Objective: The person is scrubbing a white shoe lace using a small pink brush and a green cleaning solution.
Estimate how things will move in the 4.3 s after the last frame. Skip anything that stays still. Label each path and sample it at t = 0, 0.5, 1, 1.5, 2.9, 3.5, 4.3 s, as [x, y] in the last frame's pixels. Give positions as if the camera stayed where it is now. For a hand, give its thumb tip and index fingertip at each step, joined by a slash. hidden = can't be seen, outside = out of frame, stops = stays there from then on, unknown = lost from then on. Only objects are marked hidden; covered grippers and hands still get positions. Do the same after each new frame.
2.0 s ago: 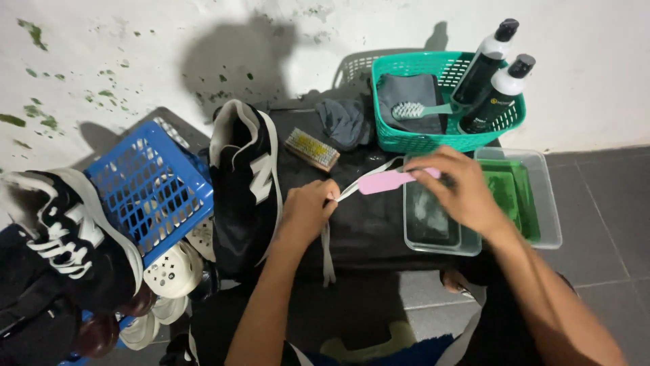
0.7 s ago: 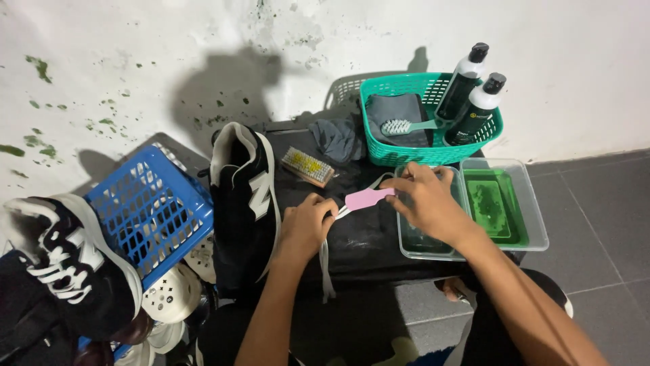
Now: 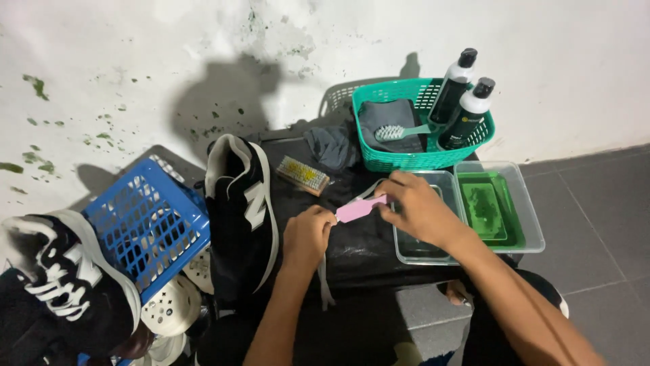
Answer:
small pink brush: [364, 207] [367, 191] [366, 194] [367, 189] [371, 180] [363, 199] [359, 204]
left hand: [334, 225]/[333, 226] [331, 224]/[340, 216] [333, 218]/[335, 215] [333, 220]/[337, 219] [334, 218]/[335, 215] [332, 218]/[334, 216] [327, 219]/[330, 213]
right hand: [380, 209]/[381, 202] [386, 197]/[381, 189] [382, 194]/[383, 186] [383, 192]/[381, 184] [387, 189]/[383, 179] [377, 203]/[372, 198] [375, 209]/[367, 203]

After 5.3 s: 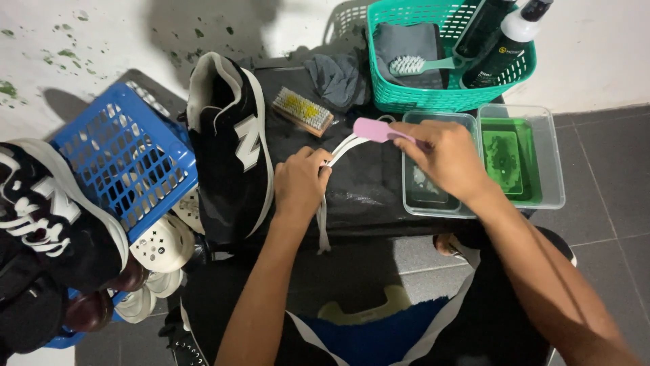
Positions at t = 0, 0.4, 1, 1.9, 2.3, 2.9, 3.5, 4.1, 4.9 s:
small pink brush: [384, 132] [384, 136] [375, 144] [381, 136] [385, 135] [379, 142] [376, 151] [379, 147] [374, 149]
right hand: [394, 142]/[403, 150] [394, 143]/[390, 139] [386, 151]/[384, 144] [392, 144]/[394, 138] [399, 145]/[397, 134] [394, 150]/[393, 139] [395, 167]/[382, 151] [399, 161]/[392, 153] [390, 158]/[386, 154]

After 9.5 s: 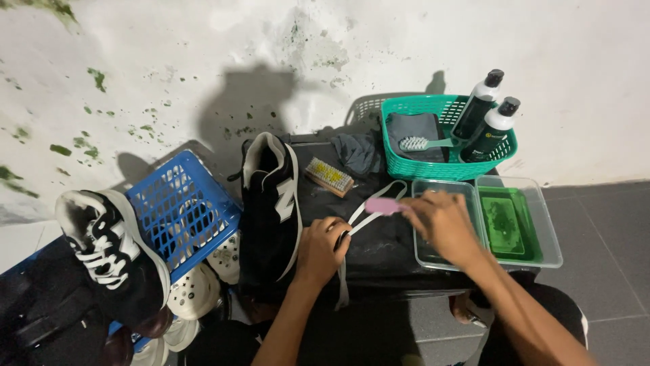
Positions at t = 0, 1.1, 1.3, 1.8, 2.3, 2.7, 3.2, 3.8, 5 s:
right hand: [403, 213]/[408, 213] [399, 223]/[394, 219] [408, 213]/[406, 205] [409, 210]/[402, 201] [401, 217]/[392, 210] [407, 212]/[401, 207] [401, 219]/[393, 210] [406, 213]/[408, 211] [403, 216]/[396, 210]

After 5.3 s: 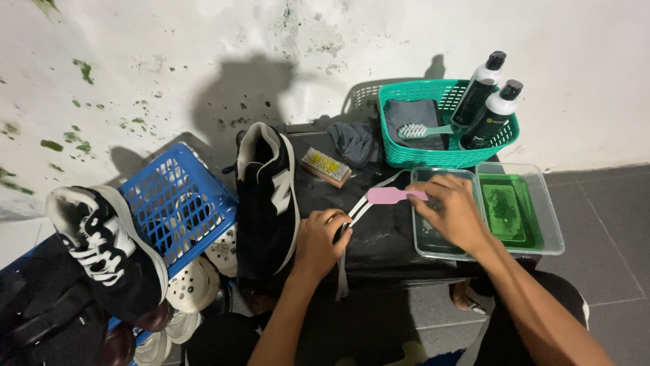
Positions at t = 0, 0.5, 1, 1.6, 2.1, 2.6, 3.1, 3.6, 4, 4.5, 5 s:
small pink brush: [394, 195] [393, 190] [386, 198] [389, 202] [390, 202] [380, 201] [385, 198] [389, 193] [385, 198] [378, 202] [384, 195]
right hand: [411, 202]/[408, 194] [408, 200]/[404, 190] [402, 206]/[400, 197] [409, 204]/[402, 201] [411, 209]/[406, 203] [404, 205]/[396, 200] [404, 204]/[409, 200] [406, 204]/[407, 196] [404, 205]/[403, 200] [397, 208]/[390, 202] [400, 200]/[395, 194]

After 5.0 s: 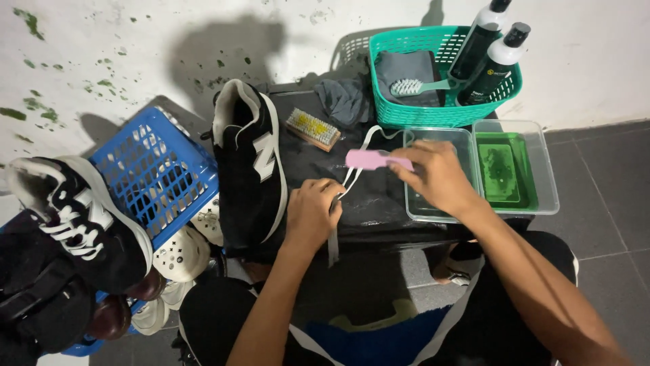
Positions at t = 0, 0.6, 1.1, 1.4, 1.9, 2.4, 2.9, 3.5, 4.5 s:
right hand: [394, 164]/[388, 159] [401, 165]/[400, 159] [398, 165]/[393, 157] [397, 168]/[395, 160] [401, 165]/[399, 159] [401, 164]/[402, 155] [402, 166]/[402, 161] [390, 160]/[395, 153] [409, 159]/[393, 150]

